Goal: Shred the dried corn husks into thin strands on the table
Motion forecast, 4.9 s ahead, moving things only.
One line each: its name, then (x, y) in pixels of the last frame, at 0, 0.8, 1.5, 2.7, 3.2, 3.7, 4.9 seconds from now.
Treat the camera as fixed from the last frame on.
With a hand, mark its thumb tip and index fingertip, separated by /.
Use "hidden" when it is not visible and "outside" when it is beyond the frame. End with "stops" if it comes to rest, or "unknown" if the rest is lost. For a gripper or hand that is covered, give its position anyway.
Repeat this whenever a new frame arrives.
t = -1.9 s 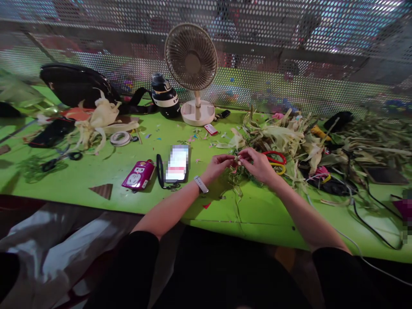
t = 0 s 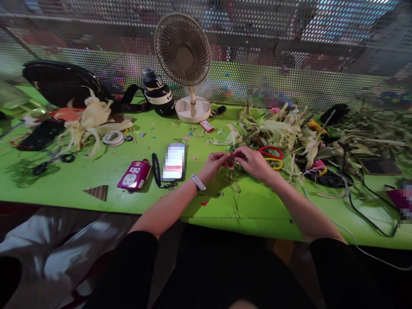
left hand: (232, 154)/(232, 160) (236, 156)/(233, 159) (233, 154)/(231, 158) (236, 157)/(233, 160) (235, 154)/(232, 158) (239, 163)/(237, 163) (234, 156)/(231, 156)
right hand: (235, 158)/(233, 157) (237, 148)/(239, 156) (244, 145)/(244, 152) (242, 149)/(241, 152) (238, 155)/(235, 156) (237, 152)/(237, 155) (236, 148)/(238, 155)

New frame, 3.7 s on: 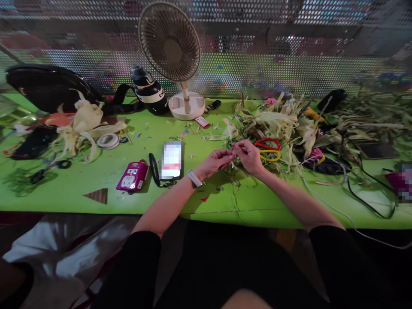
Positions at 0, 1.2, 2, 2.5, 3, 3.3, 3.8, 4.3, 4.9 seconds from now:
partly shredded corn husk: (234, 154) (231, 151) (233, 153) (232, 153) (231, 156) (230, 158) (233, 153) (231, 154) (226, 151)
left hand: (236, 157)/(235, 157) (231, 150)/(228, 150) (234, 153)/(229, 155) (235, 152)/(230, 156) (236, 163)/(229, 164) (236, 164)/(229, 165) (236, 156)/(233, 161) (237, 158)/(233, 162) (226, 145)/(224, 146)
right hand: (233, 146)/(234, 149) (233, 142)/(235, 149) (236, 145)/(238, 149) (234, 146)/(236, 149) (226, 157)/(226, 151) (224, 156)/(225, 156) (231, 144)/(233, 149) (230, 144)/(236, 150) (224, 154)/(228, 160)

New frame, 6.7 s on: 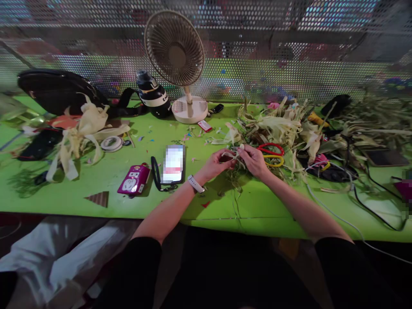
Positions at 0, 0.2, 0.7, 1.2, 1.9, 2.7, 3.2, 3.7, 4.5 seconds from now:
left hand: (239, 163)/(236, 156) (237, 159)/(237, 153) (240, 165)/(239, 160) (236, 160)/(238, 155) (229, 150)/(230, 152) (230, 150)/(230, 153) (233, 154)/(228, 154) (229, 152)/(226, 151) (233, 154)/(230, 154)
right hand: (237, 149)/(243, 159) (237, 148)/(241, 158) (235, 153)/(231, 151) (238, 156)/(234, 152) (240, 146)/(244, 158) (235, 151)/(243, 161) (237, 148)/(242, 156) (227, 158)/(229, 163) (234, 152)/(238, 159)

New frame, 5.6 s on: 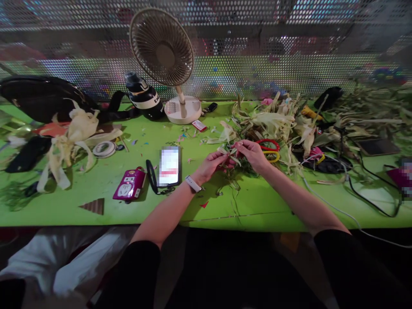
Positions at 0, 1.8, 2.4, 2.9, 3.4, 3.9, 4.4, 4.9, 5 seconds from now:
right hand: (235, 144)/(233, 149) (238, 152)/(231, 140) (232, 151)/(232, 152) (232, 151)/(234, 154) (229, 157)/(230, 153) (234, 147)/(236, 153) (237, 140)/(234, 155) (233, 146)/(240, 156) (233, 146)/(240, 156)

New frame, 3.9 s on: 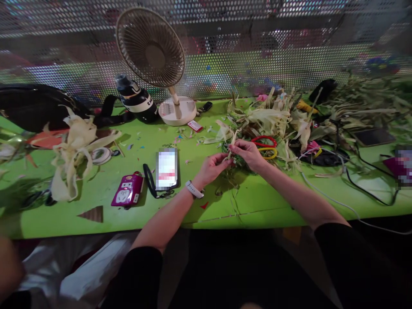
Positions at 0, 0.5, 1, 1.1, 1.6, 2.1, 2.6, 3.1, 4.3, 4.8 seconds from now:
partly shredded corn husk: (231, 150) (228, 155) (228, 154) (227, 154) (227, 153) (229, 154) (223, 155) (223, 155) (223, 150) (226, 152)
left hand: (233, 162)/(234, 157) (229, 154)/(226, 160) (228, 154)/(228, 163) (226, 153)/(227, 159) (231, 158)/(229, 160) (233, 159)/(231, 164) (218, 145)/(221, 147) (224, 150)/(223, 152) stops
right hand: (230, 146)/(233, 152) (233, 139)/(231, 154) (229, 145)/(237, 155) (229, 145)/(237, 155) (227, 149)/(236, 157) (228, 148)/(231, 155) (231, 155)/(221, 151) (228, 161)/(221, 157) (232, 154)/(228, 153) (236, 151)/(231, 150)

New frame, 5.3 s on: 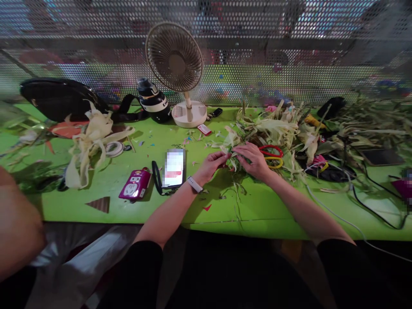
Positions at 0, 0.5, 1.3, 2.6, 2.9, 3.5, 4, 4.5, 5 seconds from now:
right hand: (237, 156)/(230, 151) (239, 157)/(231, 151) (231, 168)/(224, 164) (233, 162)/(232, 161) (235, 157)/(234, 157) (235, 157)/(234, 158) (234, 157)/(235, 158) (235, 155)/(237, 156) (234, 160)/(229, 159)

